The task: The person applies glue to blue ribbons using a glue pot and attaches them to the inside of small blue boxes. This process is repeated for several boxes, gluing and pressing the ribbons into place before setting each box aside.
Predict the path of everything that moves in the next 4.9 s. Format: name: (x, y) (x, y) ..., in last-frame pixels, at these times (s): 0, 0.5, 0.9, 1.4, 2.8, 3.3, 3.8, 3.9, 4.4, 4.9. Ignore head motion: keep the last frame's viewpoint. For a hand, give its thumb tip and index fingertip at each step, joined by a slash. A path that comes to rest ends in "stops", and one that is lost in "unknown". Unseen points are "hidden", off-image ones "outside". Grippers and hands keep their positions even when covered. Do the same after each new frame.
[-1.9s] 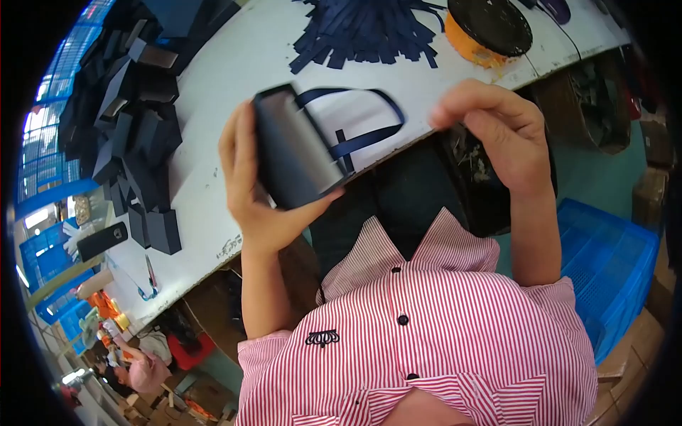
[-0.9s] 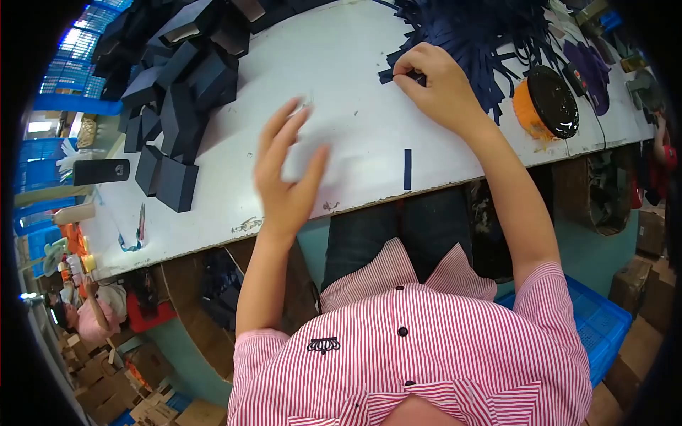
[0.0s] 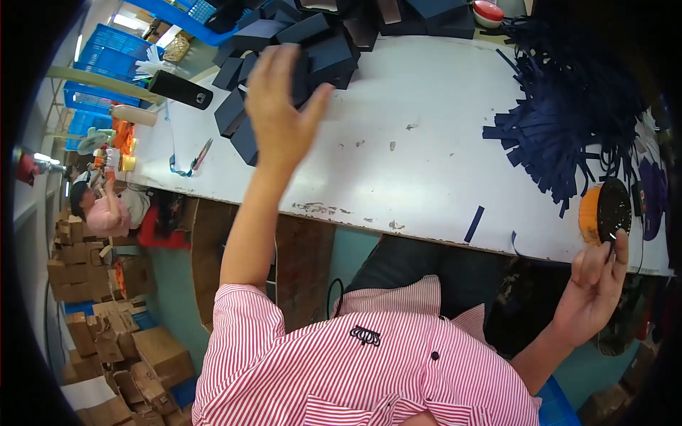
small blue box: (290, 81) (371, 129) (467, 202) (479, 199) (515, 219) (533, 238) (527, 260) (527, 260) (530, 257) (522, 255)
navy blue ribbon: (538, 259) (535, 281) (593, 293) (615, 263) (614, 258) (585, 281) (581, 278) (580, 278) (576, 274) (554, 259)
left hand: (327, 82)/(292, 45) (365, 166)/(357, 89) (433, 218)/(489, 200) (476, 222)/(503, 158) (501, 245)/(539, 182) (512, 279)/(564, 194) (504, 288)/(571, 231) (504, 288)/(571, 233) (506, 282)/(572, 235) (497, 272)/(561, 242)
right hand: (613, 266)/(619, 224) (566, 284)/(564, 280) (593, 301)/(586, 301) (618, 268)/(608, 271) (613, 258)/(605, 263) (587, 283)/(587, 279) (566, 267)/(564, 261) (566, 266)/(563, 261) (564, 258)/(562, 257) (543, 244)/(543, 243)

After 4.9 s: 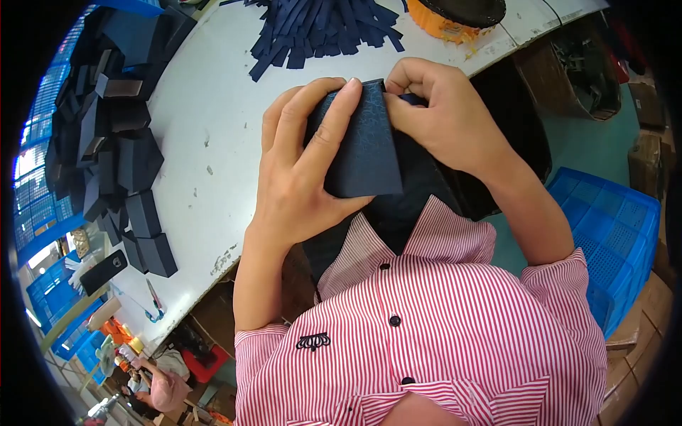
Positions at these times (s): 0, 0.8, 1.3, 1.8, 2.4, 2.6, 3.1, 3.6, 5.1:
small blue box: (360, 141) (355, 148) (343, 149) (349, 146) (348, 149) (331, 150) (319, 148) (307, 131) (408, 100)
navy blue ribbon: (413, 100) (408, 104) (381, 105) (385, 107) (390, 109) (392, 109) (383, 108) (384, 103) (482, 80)
left hand: (361, 179)/(363, 86) (360, 186)/(346, 85) (374, 202)/(315, 77) (366, 190)/(336, 81) (367, 197)/(338, 83) (364, 218)/(302, 83) (358, 224)/(291, 82) (346, 197)/(273, 71) (420, 153)/(400, 41)
right hand: (376, 103)/(385, 99) (378, 109)/(387, 108) (390, 100)/(375, 99) (374, 91)/(368, 112) (385, 99)/(374, 114) (446, 69)/(419, 75) (427, 120)/(412, 116) (433, 131)/(399, 133) (501, 27)/(489, 41)

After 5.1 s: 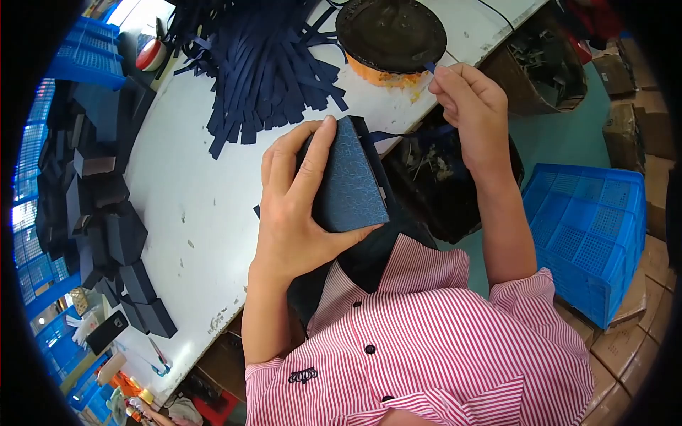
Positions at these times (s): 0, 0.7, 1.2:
small blue box: (350, 176) (337, 165) (328, 163)
navy blue ribbon: (424, 132) (418, 130) (407, 128)
left hand: (370, 218)/(331, 120) (362, 208)/(317, 111) (364, 207)/(296, 107)
right hand: (439, 69)/(428, 85) (435, 80)/(427, 102) (432, 94)/(426, 113)

